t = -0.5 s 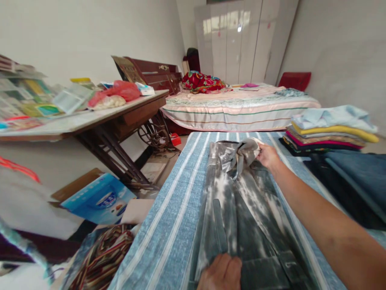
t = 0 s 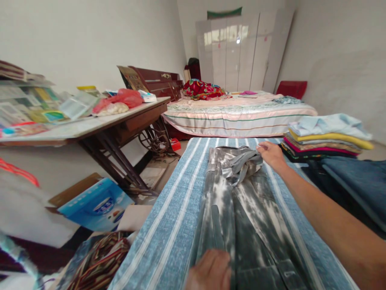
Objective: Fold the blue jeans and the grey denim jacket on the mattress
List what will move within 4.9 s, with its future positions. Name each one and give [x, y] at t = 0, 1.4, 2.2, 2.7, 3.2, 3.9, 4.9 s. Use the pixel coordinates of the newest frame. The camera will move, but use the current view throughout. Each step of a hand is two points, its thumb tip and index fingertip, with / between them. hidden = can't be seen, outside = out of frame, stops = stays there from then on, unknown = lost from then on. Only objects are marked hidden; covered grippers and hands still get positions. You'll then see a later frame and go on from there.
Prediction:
grey tie-dye denim jacket: [242, 219] [242, 195] [240, 189] [239, 187] [238, 184] [241, 185] [247, 188]
right hand: [255, 148]/[256, 146] [221, 155]/[222, 157] [211, 154]/[213, 152] [210, 152]/[213, 149] [266, 158]/[265, 155] [281, 167]/[291, 168] [301, 167]/[312, 170]

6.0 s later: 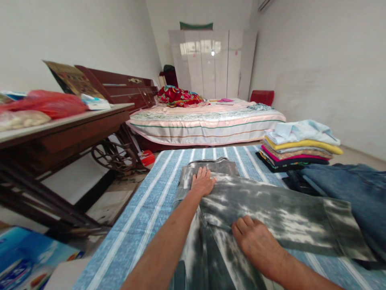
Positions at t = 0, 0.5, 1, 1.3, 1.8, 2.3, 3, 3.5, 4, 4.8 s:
grey tie-dye denim jacket: [222, 222] [222, 218] [221, 214] [221, 215] [220, 223] [225, 228] [225, 230] [229, 238] [219, 241] [228, 267]
left hand: [216, 178]/[211, 171] [205, 172]/[205, 168] unknown
right hand: [242, 235]/[238, 236] [248, 237]/[237, 233] [249, 231]/[237, 227] [248, 231]/[236, 228] [242, 246]/[235, 226] [301, 194]/[308, 191] [303, 196]/[311, 203] [269, 230]/[271, 240] outside [217, 257]/[219, 217]

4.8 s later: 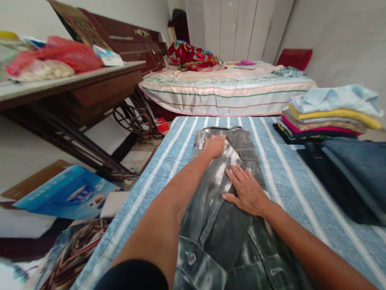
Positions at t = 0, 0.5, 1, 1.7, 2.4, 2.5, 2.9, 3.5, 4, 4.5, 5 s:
grey tie-dye denim jacket: [229, 205] [228, 209] [228, 216] [232, 221] [233, 221] [233, 221] [234, 223] [232, 216] [231, 210] [226, 200] [225, 196]
left hand: [223, 143]/[225, 137] [222, 152]/[224, 144] [211, 243]/[211, 217] outside/[227, 285] outside/[222, 289] outside/[222, 286] outside [234, 255]/[228, 228] [231, 254]/[226, 222] [240, 177]/[233, 165] [243, 167]/[235, 157]
right hand: [222, 196]/[226, 171] [223, 197]/[227, 171] [224, 192]/[226, 170] [262, 199]/[246, 183] [260, 197]/[248, 183] [260, 198]/[249, 183] [262, 193]/[250, 181] [263, 193]/[253, 180] [261, 188]/[253, 178] [260, 190]/[250, 177] [260, 192]/[250, 179]

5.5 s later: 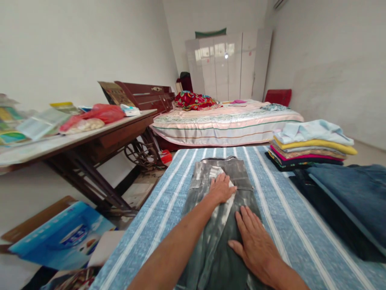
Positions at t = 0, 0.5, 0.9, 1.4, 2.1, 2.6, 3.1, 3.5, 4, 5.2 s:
grey tie-dye denim jacket: [223, 224] [223, 213] [224, 212] [223, 215] [220, 230] [225, 249] [231, 260] [230, 258] [229, 257] [232, 253]
left hand: [236, 187]/[230, 177] [222, 167]/[219, 164] [223, 168]/[225, 166] [233, 173]/[224, 166] [240, 205]/[235, 191] [230, 240]/[224, 214] [235, 274]/[225, 235] [239, 285]/[225, 235] outside/[226, 237] outside/[231, 275]

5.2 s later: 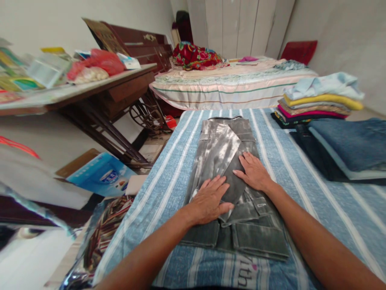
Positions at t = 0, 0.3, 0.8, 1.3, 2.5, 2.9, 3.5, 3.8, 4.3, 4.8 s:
grey tie-dye denim jacket: [230, 177] [231, 179] [228, 182] [226, 182] [225, 179] [229, 181] [232, 151] [229, 150] [228, 150] [228, 146]
left hand: [232, 209]/[229, 187] [232, 208]/[230, 187] [220, 202]/[221, 188] [173, 210]/[190, 195] [189, 212]/[203, 192] [188, 195]/[204, 181] [197, 144]/[203, 145] [206, 133]/[206, 137] [205, 135]/[204, 133] [196, 138]/[198, 144]
right hand: [234, 171]/[239, 157] [234, 171]/[239, 157] [233, 170]/[238, 157] [283, 221]/[262, 204] [257, 222]/[242, 199] [283, 196]/[266, 179] unknown

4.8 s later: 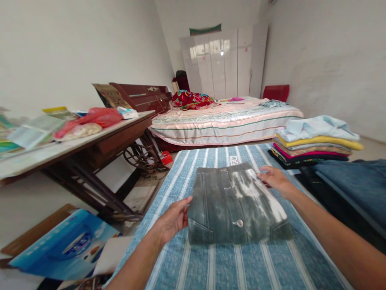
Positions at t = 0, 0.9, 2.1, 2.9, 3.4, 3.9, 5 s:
grey tie-dye denim jacket: [234, 203] [229, 205] [232, 202] [234, 207] [233, 200] [250, 288] outside
left hand: [195, 198]/[197, 204] [204, 220]/[197, 212] [232, 207]/[224, 195] [206, 172]/[201, 175] [205, 166]/[204, 164] [178, 286]/[189, 255] outside
right hand: [254, 176]/[253, 170] [215, 195]/[218, 181] [242, 211]/[248, 199] [246, 170]/[252, 174] [250, 162]/[254, 160] outside outside

